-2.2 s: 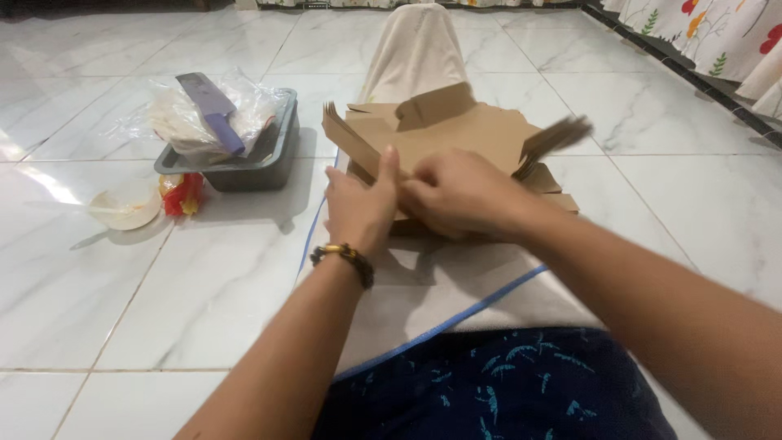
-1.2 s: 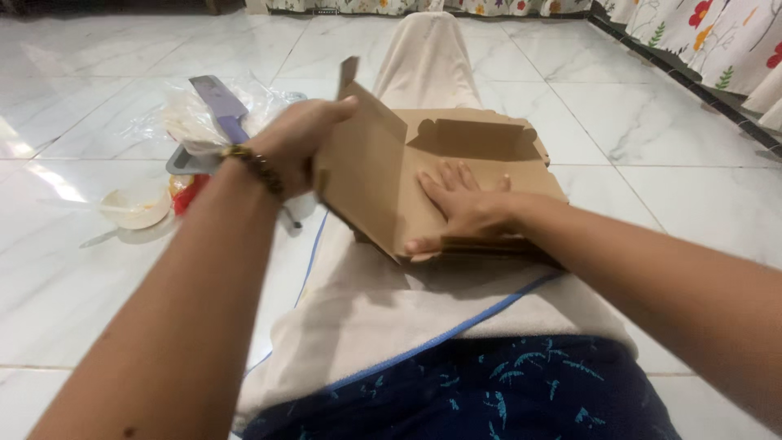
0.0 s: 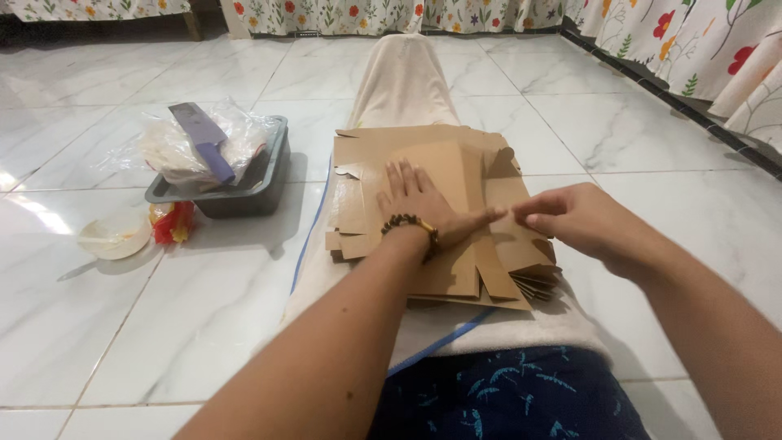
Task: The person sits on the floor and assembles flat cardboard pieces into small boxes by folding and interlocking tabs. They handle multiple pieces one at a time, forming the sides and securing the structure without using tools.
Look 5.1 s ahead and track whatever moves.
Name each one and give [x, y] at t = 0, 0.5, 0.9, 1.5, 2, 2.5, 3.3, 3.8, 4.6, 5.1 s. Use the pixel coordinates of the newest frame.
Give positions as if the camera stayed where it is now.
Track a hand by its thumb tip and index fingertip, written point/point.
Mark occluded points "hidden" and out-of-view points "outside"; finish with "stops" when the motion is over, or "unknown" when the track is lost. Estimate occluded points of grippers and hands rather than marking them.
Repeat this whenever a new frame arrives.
bunch of creased cardboard box blanks: [464, 220] [472, 227] [472, 222] [447, 214] [418, 218] [447, 169] [427, 175] [425, 177] [424, 185] [417, 176]
left hand: [501, 218]/[417, 163] [472, 197]/[393, 174] [469, 187]/[402, 166] [413, 129]/[401, 143] [314, 203]/[307, 183] [459, 228]/[433, 180] [392, 249]/[374, 234] [401, 248]/[388, 226] [376, 257]/[384, 249] [390, 221]/[371, 230]
right hand: [525, 221]/[516, 215] [516, 241]/[516, 211] [529, 230]/[568, 214] [523, 204]/[539, 208] [530, 183]/[532, 192] [543, 180]/[546, 183] [455, 254]/[456, 226] [456, 251]/[463, 229] [477, 252]/[470, 239] [467, 216]/[484, 226]

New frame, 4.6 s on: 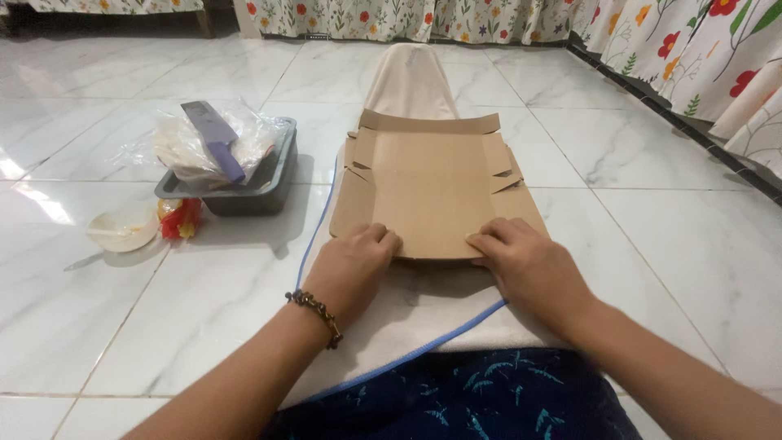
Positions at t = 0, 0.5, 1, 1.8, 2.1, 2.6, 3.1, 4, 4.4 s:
single brown cardboard box blank: hidden hidden hidden hidden hidden hidden [426, 179] [434, 146] [403, 182]
left hand: [383, 257]/[392, 250] [398, 223]/[379, 231] [398, 237]/[352, 204] [400, 227]/[366, 230] [399, 233]/[368, 234] [398, 239]/[379, 233] [387, 227]/[367, 227] [384, 121]/[402, 106] [333, 220]/[332, 209]
right hand: [482, 257]/[475, 244] [473, 222]/[489, 233] [455, 241]/[478, 223] [421, 242]/[436, 250] [420, 245]/[435, 252] [427, 253]/[433, 247] [448, 248]/[427, 241] [514, 183]/[476, 164] [534, 224]/[555, 176]

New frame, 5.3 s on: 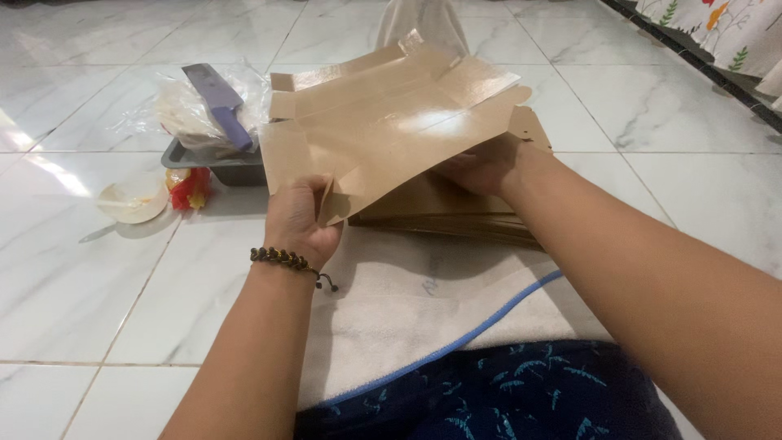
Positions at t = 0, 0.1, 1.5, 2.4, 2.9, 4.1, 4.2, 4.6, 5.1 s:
bunch of creased cardboard box blanks: [434, 196] [434, 196] [434, 196] [446, 93] [502, 185] [473, 166] stops
stack of flat cardboard box blanks: [446, 224] [446, 224] [446, 224] [447, 121] [538, 56] [427, 118] stops
single brown cardboard box blank: [385, 128] [385, 125] [386, 166] [369, 53] [425, 112] [432, 212] [427, 213] [419, 196] [400, 182]
left hand: [323, 176]/[322, 171] [326, 176]/[325, 172] [332, 192]/[320, 190] [263, 32]/[249, 15] [352, 153]/[351, 146] [375, 217]/[360, 195] [432, 275]/[427, 252] [461, 277]/[437, 273] [451, 191]/[447, 189]
right hand: [441, 105]/[421, 110] [440, 106]/[422, 110] [507, 206]/[523, 208] [546, 74]/[522, 70] [533, 114]/[504, 126] [518, 253]/[524, 219] [510, 260]/[522, 221] [497, 242]/[486, 229] [477, 258]/[462, 228]

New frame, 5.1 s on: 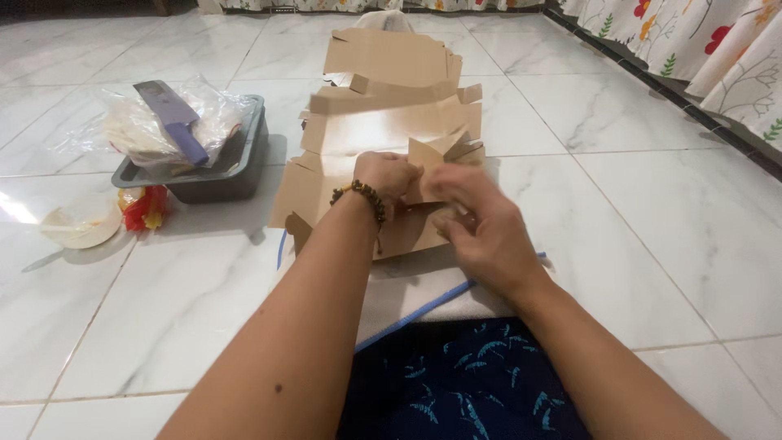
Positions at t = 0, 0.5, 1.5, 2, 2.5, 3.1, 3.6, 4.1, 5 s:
single brown cardboard box blank: [373, 153] [385, 102] [375, 123] [379, 125] [353, 109] [339, 98] [315, 66] [433, 103] [370, 132]
left hand: [423, 165]/[419, 163] [408, 143]/[403, 138] [421, 171]/[410, 163] [420, 170]/[407, 161] [394, 143]/[403, 153] [379, 129]/[396, 139] [394, 134]/[381, 112] [415, 190]/[419, 163] [415, 174]/[411, 165]
right hand: [446, 217]/[431, 190] [440, 196]/[439, 191] [437, 163]/[451, 162] [436, 168]/[454, 162] [429, 156]/[418, 152] [432, 138]/[426, 188] [419, 148]/[406, 185] [475, 125]/[456, 136] [427, 163]/[452, 137]

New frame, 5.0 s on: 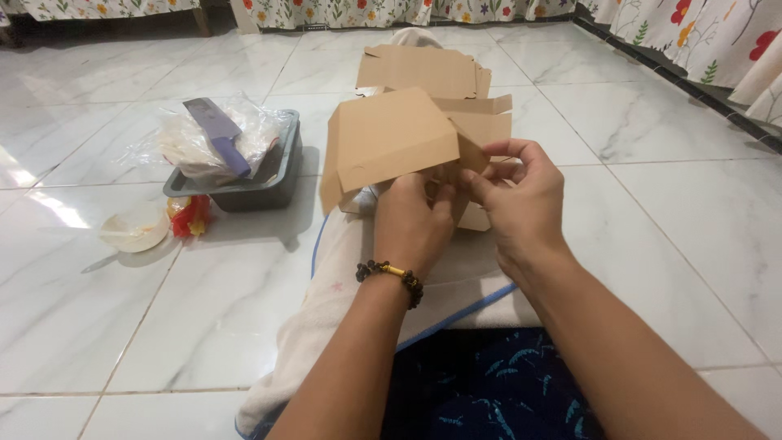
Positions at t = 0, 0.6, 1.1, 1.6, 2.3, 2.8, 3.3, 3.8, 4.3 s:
single brown cardboard box blank: [403, 144] [397, 150] [393, 150] [388, 164] [417, 125] [471, 142] [423, 144] [381, 182] [380, 182]
left hand: [447, 184]/[443, 176] [441, 182]/[436, 166] [444, 178]/[437, 166] [429, 169]/[416, 160] [434, 148]/[429, 131] [480, 208]/[460, 160] [439, 215]/[439, 213] [441, 136]/[450, 159] [443, 221]/[467, 201]
right hand: [459, 174]/[484, 148] [461, 171]/[481, 150] [465, 166]/[474, 160] [472, 170]/[462, 144] [462, 187]/[462, 152] [556, 169]/[539, 165] [533, 141]/[490, 162] [425, 209]/[467, 141] [468, 167]/[473, 178]

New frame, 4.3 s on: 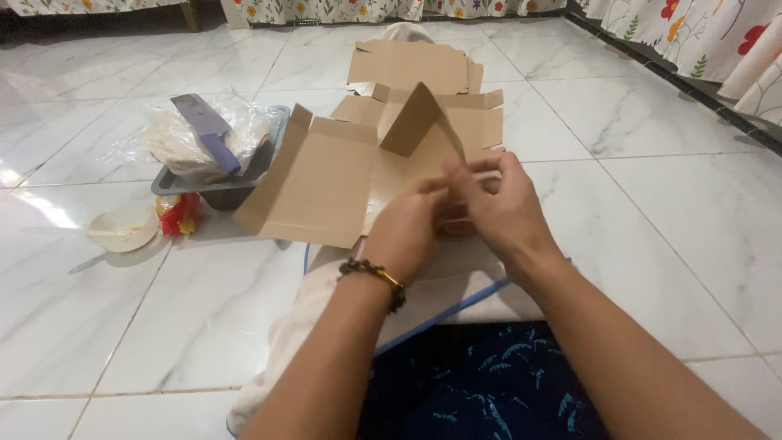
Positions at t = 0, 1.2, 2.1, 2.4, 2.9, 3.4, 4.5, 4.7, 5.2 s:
single brown cardboard box blank: [373, 177] [359, 202] [357, 196] [360, 195] [369, 196] [362, 189] [362, 190] [365, 171] [369, 190]
left hand: [436, 216]/[460, 195] [444, 182]/[438, 184] [438, 188]/[432, 190] [441, 192]/[431, 203] [433, 190]/[423, 191] [419, 195]/[411, 200] [433, 197]/[423, 182] [387, 151]/[375, 143] [363, 149]/[349, 139]
right hand: [460, 162]/[466, 172] [467, 187]/[476, 153] [456, 180]/[470, 155] [457, 179]/[476, 172] [459, 166]/[464, 158] [457, 181]/[449, 163] [461, 166]/[458, 152] [404, 213]/[433, 159] [432, 200]/[420, 160]

